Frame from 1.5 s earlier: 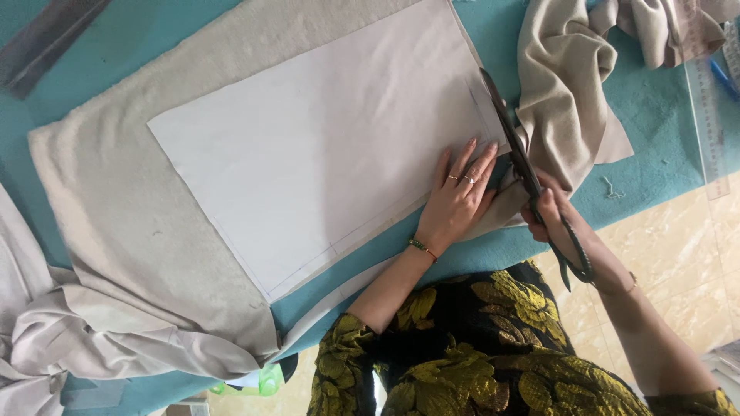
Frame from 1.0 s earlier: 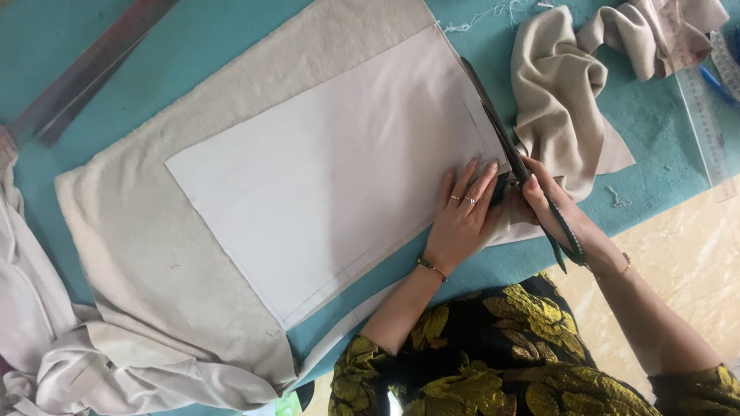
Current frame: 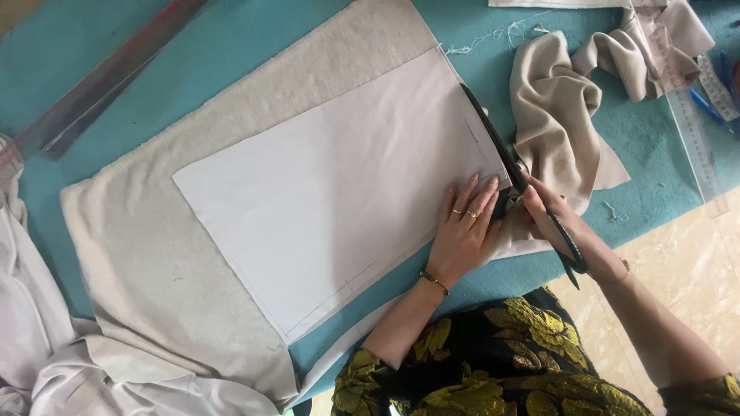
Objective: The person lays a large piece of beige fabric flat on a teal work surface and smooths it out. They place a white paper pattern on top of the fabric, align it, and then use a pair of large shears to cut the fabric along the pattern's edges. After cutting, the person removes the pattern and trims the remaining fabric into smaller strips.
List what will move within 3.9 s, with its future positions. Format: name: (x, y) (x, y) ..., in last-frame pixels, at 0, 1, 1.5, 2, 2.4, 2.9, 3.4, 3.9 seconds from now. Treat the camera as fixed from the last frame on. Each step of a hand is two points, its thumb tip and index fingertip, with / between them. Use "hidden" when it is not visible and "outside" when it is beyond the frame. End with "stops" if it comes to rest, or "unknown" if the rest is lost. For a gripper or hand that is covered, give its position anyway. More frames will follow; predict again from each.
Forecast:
large black shears: (520, 185) (511, 169) (509, 165) (503, 152) (517, 167) (607, 203) (671, 170) (661, 113)
left hand: (500, 219)/(498, 188) (502, 219)/(502, 191) (503, 221)/(501, 193) (503, 221)/(503, 194) (503, 220)/(503, 193) (506, 220)/(506, 207) (540, 214)/(536, 208) (504, 196)/(502, 185)
right hand: (525, 188)/(512, 171) (509, 163)/(500, 161) (503, 154)/(499, 154) (496, 140)/(495, 154) (532, 153)/(506, 182) (656, 202)/(598, 209) (700, 169)/(645, 190) (698, 103)/(635, 116)

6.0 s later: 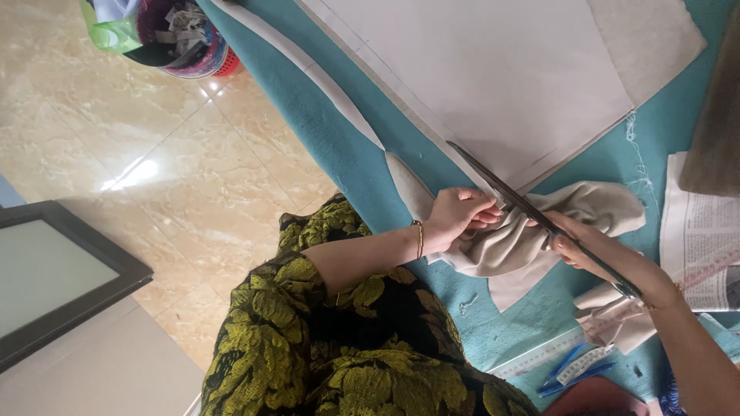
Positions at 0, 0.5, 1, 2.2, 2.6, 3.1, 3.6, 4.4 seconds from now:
large black shears: (543, 222) (525, 199) (496, 173) (444, 120) (417, 96) (393, 74) (399, 79) (385, 67)
thin beige fabric strip: (462, 165) (456, 157) (445, 144) (442, 132) (442, 127) stops
left hand: (496, 197)/(495, 206) (499, 199)/(498, 210) (501, 205)/(499, 214) (510, 211)/(509, 217) (510, 213)/(510, 221) (510, 215)/(511, 225) (513, 217)/(514, 226) (516, 221)/(515, 229)
right hand: (559, 242)/(546, 217) (532, 212)/(527, 210) (506, 188)/(490, 198) (444, 126)/(442, 140) (416, 96)/(418, 124) (395, 71)/(394, 103) (402, 74)/(400, 107) (386, 63)/(384, 94)

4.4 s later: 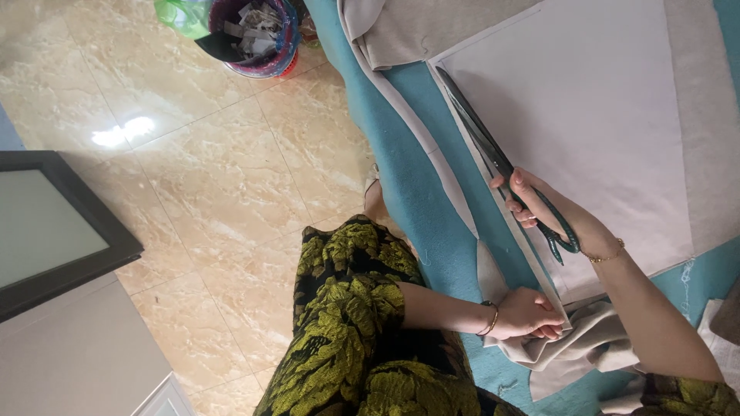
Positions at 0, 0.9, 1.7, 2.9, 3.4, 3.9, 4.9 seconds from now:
large black shears: (506, 171) (502, 168) (491, 156) (418, 199) (377, 170) (368, 168) (354, 75)
large beige fabric piece: (705, 127) (705, 127) (705, 127) (705, 127) (705, 127) outside outside
thin beige fabric strip: (501, 206) (501, 205) (502, 202) (471, 197) stops
left hand: (566, 320)/(562, 325) (567, 319)/(563, 324) (567, 318)/(560, 316) (375, 191)/(385, 180) (386, 77)/(397, 64) (392, 43)/(390, 41) (396, 39)/(395, 33)
right hand: (515, 173)/(492, 189) (502, 172)/(496, 191) (488, 157)/(493, 182) (437, 211)/(400, 196) (377, 183)/(373, 162) (364, 174)/(377, 159) (337, 61)/(353, 85)

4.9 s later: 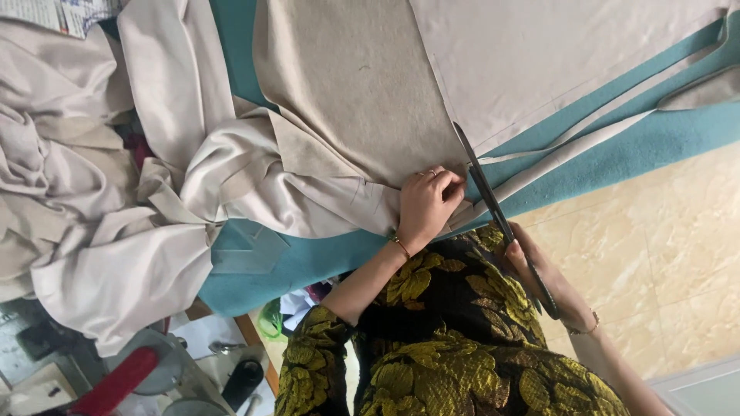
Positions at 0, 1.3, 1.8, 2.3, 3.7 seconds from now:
large black shears: (503, 225) (476, 159) (474, 140) (456, 110) (443, 56)
large beige fabric piece: (358, 87) (349, 46) (348, 43) (345, 48) (346, 51)
right hand: (507, 245)/(498, 223) (478, 159)/(469, 176) (476, 133)/(470, 174) (458, 100)/(447, 127) (447, 34)/(432, 79)

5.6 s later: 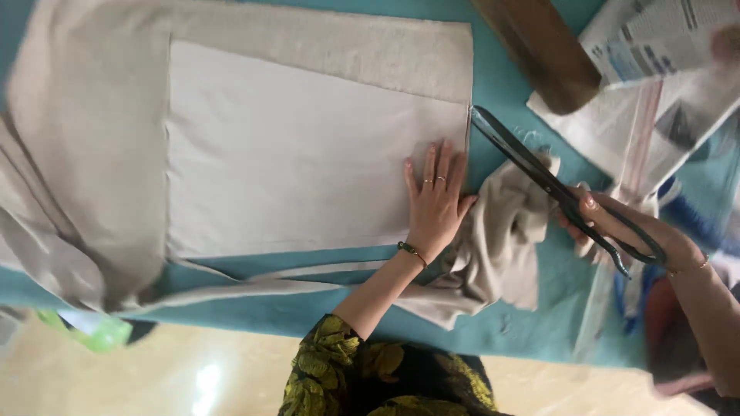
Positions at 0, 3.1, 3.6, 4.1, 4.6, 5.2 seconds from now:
large black shears: (567, 199) (502, 105) (489, 101) (469, 95) (428, 86) (396, 79)
left hand: (476, 195)/(462, 154) (485, 178)/(466, 138) (440, 151)/(413, 116) (333, 98)/(301, 67) (294, 94)/(261, 57) (247, 111)/(209, 72)
right hand: (583, 202)/(561, 219) (519, 120)/(493, 101) (503, 113)/(478, 99) (480, 108)/(455, 102) (435, 98)/(418, 94) (406, 96)/(386, 83)

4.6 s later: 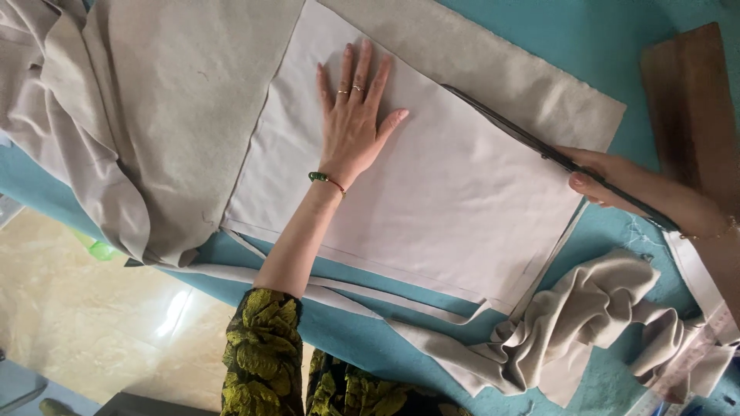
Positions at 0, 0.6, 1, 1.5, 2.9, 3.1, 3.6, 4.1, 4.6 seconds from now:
large black shears: (556, 156) (526, 137) (498, 116) (490, 111) (433, 75) (427, 73) (435, 76) (421, 72) (430, 74)
left hand: (407, 108)/(388, 56) (349, 107)/(328, 52) (350, 81)/(332, 23) (351, 78)/(323, 13) (349, 77)/(314, 12) stops
right hand: (564, 176)/(536, 156) (533, 162)/(510, 133) (512, 147)/(490, 117) (502, 137)/(482, 110) (477, 81)/(433, 66) (442, 93)/(429, 75) (478, 82)/(437, 74) (426, 91)/(425, 100) (430, 91)/(433, 103)

